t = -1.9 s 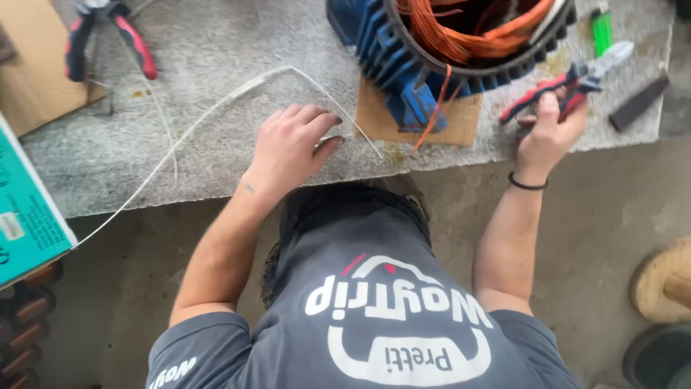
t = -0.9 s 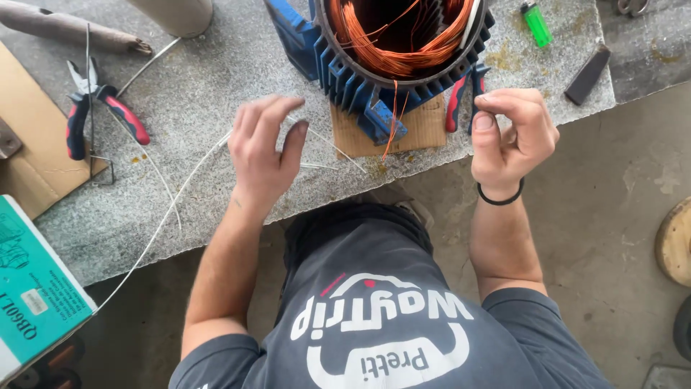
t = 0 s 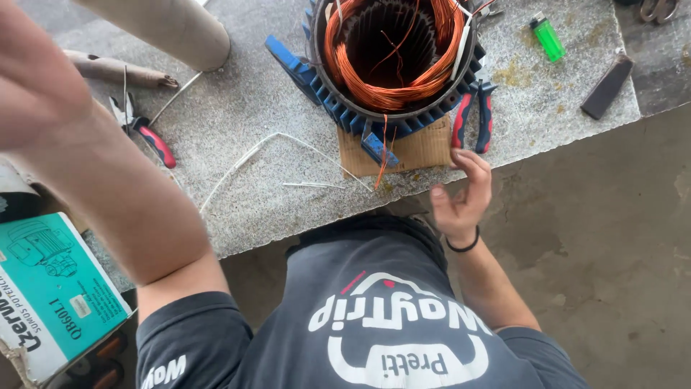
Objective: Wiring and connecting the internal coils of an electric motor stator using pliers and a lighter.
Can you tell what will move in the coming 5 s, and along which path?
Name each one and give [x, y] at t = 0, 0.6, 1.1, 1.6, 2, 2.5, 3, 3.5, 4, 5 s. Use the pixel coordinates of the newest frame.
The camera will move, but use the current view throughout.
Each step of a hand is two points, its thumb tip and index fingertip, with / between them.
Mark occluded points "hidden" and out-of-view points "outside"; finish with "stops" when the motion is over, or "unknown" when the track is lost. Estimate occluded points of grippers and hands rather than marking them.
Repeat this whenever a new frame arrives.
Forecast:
blue motor stator with copper coils: [389, 59] [367, 84] [393, 77] [399, 82] [427, 72] [401, 62] stops
short white insulation sleeve: [307, 184] [307, 184] [307, 184] [307, 184] [307, 184] [291, 157] [276, 163] [266, 163] [247, 175] [247, 175]
short white insulation sleeve: [326, 186] [326, 186] [326, 186] [326, 186] [326, 186] [303, 165] [286, 169] [271, 168] [248, 179] [248, 179]
small brown cardboard mat: [394, 149] [394, 149] [381, 169] [388, 183] [402, 181] [397, 150] stops
left hand: outside [255, 126]/[276, 79] [393, 223]/[408, 194] [388, 227]/[404, 184] [376, 211]/[388, 186] [293, 177]/[293, 165] [277, 191]/[268, 168] [310, 208]/[300, 165] [315, 183]/[306, 147] [313, 234]/[296, 203]
right hand: [433, 182]/[459, 155] [369, 176]/[446, 127] [402, 151]/[477, 98] [429, 167]/[488, 90] [448, 160]/[485, 113] [332, 187]/[327, 175] [315, 190]/[310, 169] [324, 190]/[319, 176] [384, 182]/[383, 172] [507, 82]/[505, 84]

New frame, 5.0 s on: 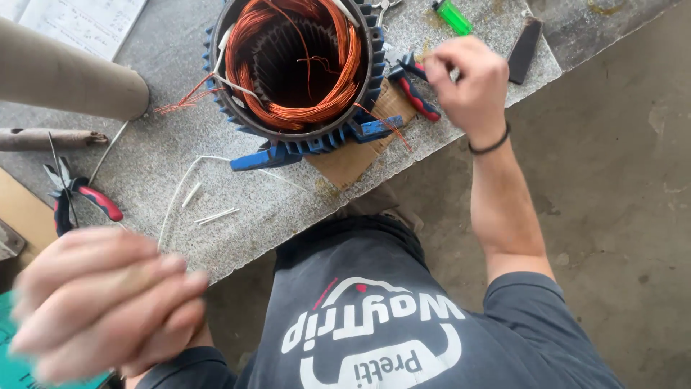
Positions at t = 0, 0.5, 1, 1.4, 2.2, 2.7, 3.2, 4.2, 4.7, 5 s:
small metal wire scraper: [387, 6] outside outside [377, 141] [297, 147] [308, 171] [288, 143] hidden hidden [308, 161]
left hand: [211, 311]/[194, 277] [268, 226]/[255, 229] [292, 137]/[289, 115] [294, 113]/[290, 107] [288, 130]/[290, 102] [307, 133]/[310, 124] [308, 130]/[310, 117] [304, 143]/[303, 131] [306, 133]/[312, 126] [304, 134]/[309, 132]
right hand: [431, 56]/[431, 58] outside outside [389, 130]/[409, 123] [309, 141]/[351, 133] [337, 141]/[395, 133] [297, 131]/[338, 118] [316, 133]/[344, 128] [419, 106]/[445, 98] [303, 157]/[361, 139]

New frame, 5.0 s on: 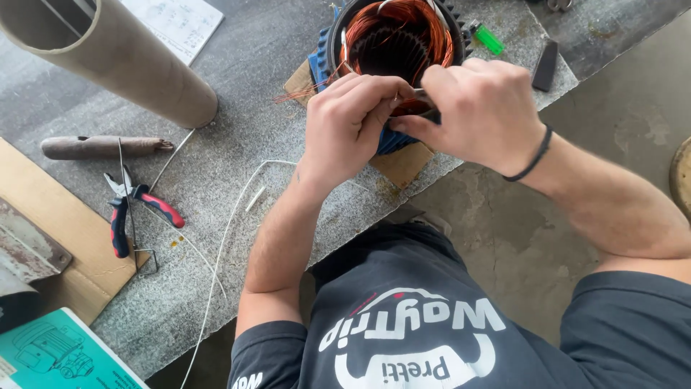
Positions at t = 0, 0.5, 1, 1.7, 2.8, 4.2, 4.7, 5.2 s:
small metal wire scraper: [421, 94] [413, 67] [410, 93] [429, 69] [407, 84] [415, 84] hidden hidden
left hand: [395, 96]/[402, 91] [382, 111]/[394, 63] [390, 95]/[394, 85] [398, 111]/[400, 100] [393, 113]/[383, 69] [394, 115]/[402, 94] [392, 96]/[401, 89] [353, 95]/[350, 72]
right hand: [392, 119]/[440, 100] [399, 78]/[453, 76] [389, 119]/[433, 96] [429, 92]/[481, 90] [411, 91]/[450, 93] [394, 92]/[429, 93] unknown

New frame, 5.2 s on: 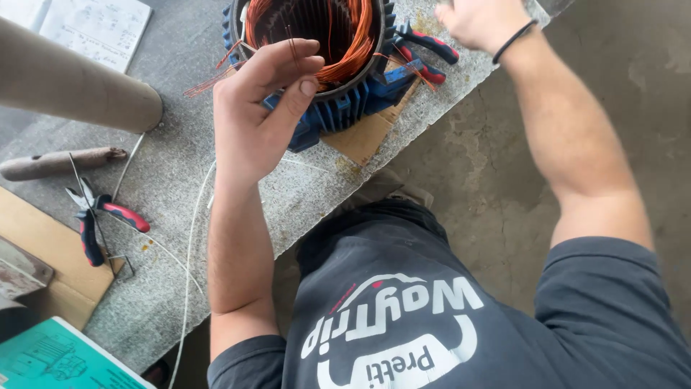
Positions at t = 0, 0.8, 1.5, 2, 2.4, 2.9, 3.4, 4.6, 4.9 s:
red and blue diagonal cutters: [419, 50] [428, 57] [369, 190] [332, 177] [355, 210] [344, 219] [361, 163] [357, 170] [347, 176]
short white insulation sleeve: hidden [240, 216] [250, 219] [248, 225] [300, 206] [305, 204] [313, 204] [290, 174] [304, 176]
short white insulation sleeve: hidden [242, 218] [251, 220] [251, 229] [302, 210] [307, 207] [314, 208] [283, 172] [284, 186]
left hand: [312, 77]/[308, 47] [232, 225]/[227, 215] [234, 228]/[231, 229] [249, 230]/[254, 228] [299, 211]/[306, 208] [304, 212]/[307, 208] [313, 215]/[322, 203] [294, 178]/[295, 172] [296, 185]/[294, 176]
right hand: [438, 11]/[452, 16] [420, 86]/[426, 66] [370, 212]/[366, 173] [335, 206]/[325, 172] [324, 224]/[330, 197] [314, 229]/[316, 203] [345, 200]/[343, 177] [319, 176]/[317, 167] [323, 177]/[318, 161]

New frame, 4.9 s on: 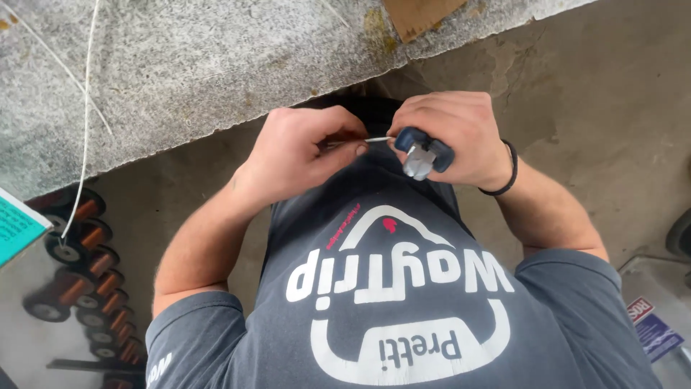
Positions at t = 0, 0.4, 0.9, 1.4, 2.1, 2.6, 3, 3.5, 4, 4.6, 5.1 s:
red and blue diagonal cutters: [422, 153] [407, 159] [426, 141] [395, 128] [390, 129] [391, 122] [389, 122] [469, 109] [474, 74] [500, 43] [500, 43]
short white insulation sleeve: [373, 139] [373, 142] [369, 133] [377, 122] [385, 113] [389, 106] [364, 101] [334, 95] [268, 100] [183, 106] [323, 187]
short white insulation sleeve: [343, 143] [354, 147] [368, 152] [367, 142] hidden hidden hidden hidden hidden [205, 76] [205, 76]
left hand: [359, 147]/[358, 131] [367, 152]/[370, 140] [370, 140]/[370, 131] [374, 128]/[371, 119] [379, 125]/[381, 116] [382, 119]/[384, 111] [385, 116]/[385, 111] [329, 99]/[330, 88] [188, 97]/[188, 81] [190, 116]/[177, 107] [320, 193]/[321, 163]
right hand: [396, 149]/[400, 131] [381, 151]/[388, 131] [410, 143]/[413, 119] [394, 136]/[397, 93] [394, 137]/[403, 101] [386, 128]/[406, 105] [377, 130]/[397, 112] [446, 108]/[469, 94] [461, 101]/[499, 39] [469, 108]/[484, 96] [336, 183]/[333, 178]

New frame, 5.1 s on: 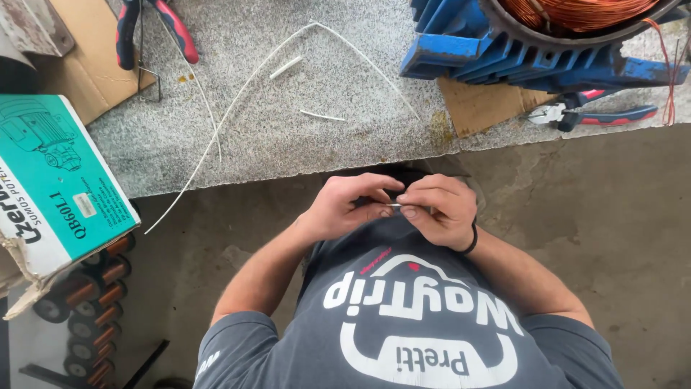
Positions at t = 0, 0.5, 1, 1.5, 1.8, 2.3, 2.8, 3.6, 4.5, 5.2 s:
short white insulation sleeve: [393, 205] [408, 194] [647, 241] outside outside outside outside outside [674, 1] [651, 9]
left hand: [389, 210]/[397, 184] [389, 204]/[387, 198] [454, 101]/[507, 101] [499, 85]/[545, 64] [492, 65]/[526, 46] [493, 58]/[534, 20] [486, 56]/[533, 11] [486, 57]/[530, 11] [487, 83]/[503, 67] [510, 54]/[522, 39]
right hand: [404, 204]/[404, 198] [397, 200]/[403, 186] [639, 226]/[654, 203] [688, 135]/outside [678, 67]/outside outside [687, 9]/[643, 2] [687, 9]/[643, 2] [618, 32]/[615, 15] [566, 41]/[574, 27]

